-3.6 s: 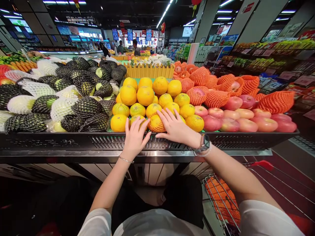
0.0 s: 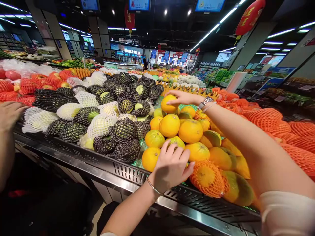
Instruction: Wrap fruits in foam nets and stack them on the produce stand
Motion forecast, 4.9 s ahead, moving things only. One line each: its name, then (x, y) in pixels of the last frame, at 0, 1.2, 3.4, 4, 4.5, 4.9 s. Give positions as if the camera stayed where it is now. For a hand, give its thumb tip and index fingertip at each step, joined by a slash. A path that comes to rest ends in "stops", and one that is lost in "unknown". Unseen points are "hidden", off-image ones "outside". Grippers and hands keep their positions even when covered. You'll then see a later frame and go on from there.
yellow orange: (169, 125) (189, 96) hidden hidden hidden hidden
left hand: (192, 162)/(188, 152) (185, 155)/(186, 147) (187, 154)/(187, 147) (178, 186)/(182, 181) outside outside
right hand: (165, 103)/(163, 98) (186, 108)/(192, 88) outside unknown

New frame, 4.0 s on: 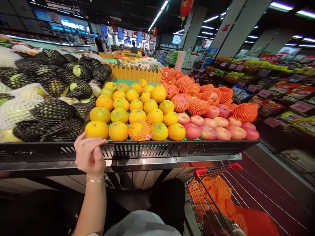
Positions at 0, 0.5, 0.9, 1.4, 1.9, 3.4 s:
orange foam net: hidden (212, 174) (145, 185) (144, 176) (135, 176) (108, 187)
left hand: (99, 140)/(106, 138) (148, 183)/(154, 174) (137, 182)/(138, 182) (128, 169)/(127, 170) (124, 173)/(116, 164) (110, 176)/(117, 171)

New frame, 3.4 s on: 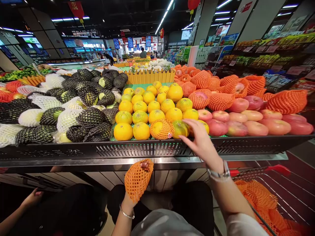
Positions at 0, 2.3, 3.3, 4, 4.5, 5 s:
yellow-green orange: (180, 130) (179, 165) (150, 160) (159, 162) (151, 164) (159, 164)
orange foam net: (138, 180) (163, 174) (148, 175) (155, 177) (146, 174) (156, 172)
left hand: (139, 170)/(144, 166) (176, 182)/(176, 159) (148, 164)/(134, 156) unknown
right hand: (179, 137)/(180, 123) (188, 176)/(179, 144) (162, 170)/(165, 172) (175, 168)/(176, 171) (161, 172)/(166, 175) (175, 164)/(175, 167)

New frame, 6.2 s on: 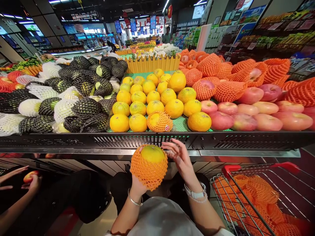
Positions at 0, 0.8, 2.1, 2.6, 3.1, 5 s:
yellow-green orange: hidden (167, 161) (155, 82) stops
orange foam net: hidden (167, 168) (155, 83) stops
right hand: (172, 159)/(167, 145) (178, 171)/(175, 149) unknown

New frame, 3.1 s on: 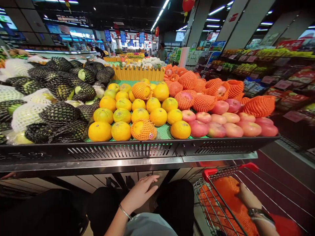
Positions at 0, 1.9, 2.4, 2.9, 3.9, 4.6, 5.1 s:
yellow orange: (158, 117) (158, 117) (157, 117) (168, 118) (156, 159) (131, 157) (126, 158)
orange foam net: hidden (139, 181) (116, 163) (126, 163) (144, 164) (128, 171) (123, 173)
left hand: (156, 186)/(160, 177) (140, 190)/(136, 180) (114, 169)/(108, 153) unknown
right hand: (236, 175)/(243, 185) (166, 182)/(161, 177) (158, 126)/(153, 111) (163, 129)/(173, 104) (156, 178)/(155, 143) (141, 170)/(140, 168) (139, 169)/(138, 170)

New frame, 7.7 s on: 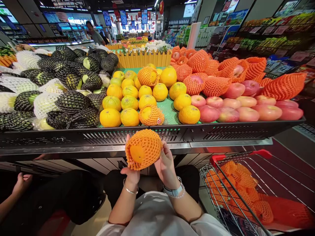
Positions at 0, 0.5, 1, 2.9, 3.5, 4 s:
yellow orange: (144, 149) (139, 153) (147, 163) (165, 102) stops
orange foam net: (143, 149) (139, 153) (147, 167) (165, 102) stops
left hand: (127, 168)/(131, 139) (129, 165)/(132, 143) (154, 171)/(142, 157) (149, 158)/(153, 152) (149, 160)/(153, 155) (154, 166)/(153, 150)
right hand: (158, 148)/(156, 147) (155, 144)/(157, 145) (166, 161)/(151, 144) unknown

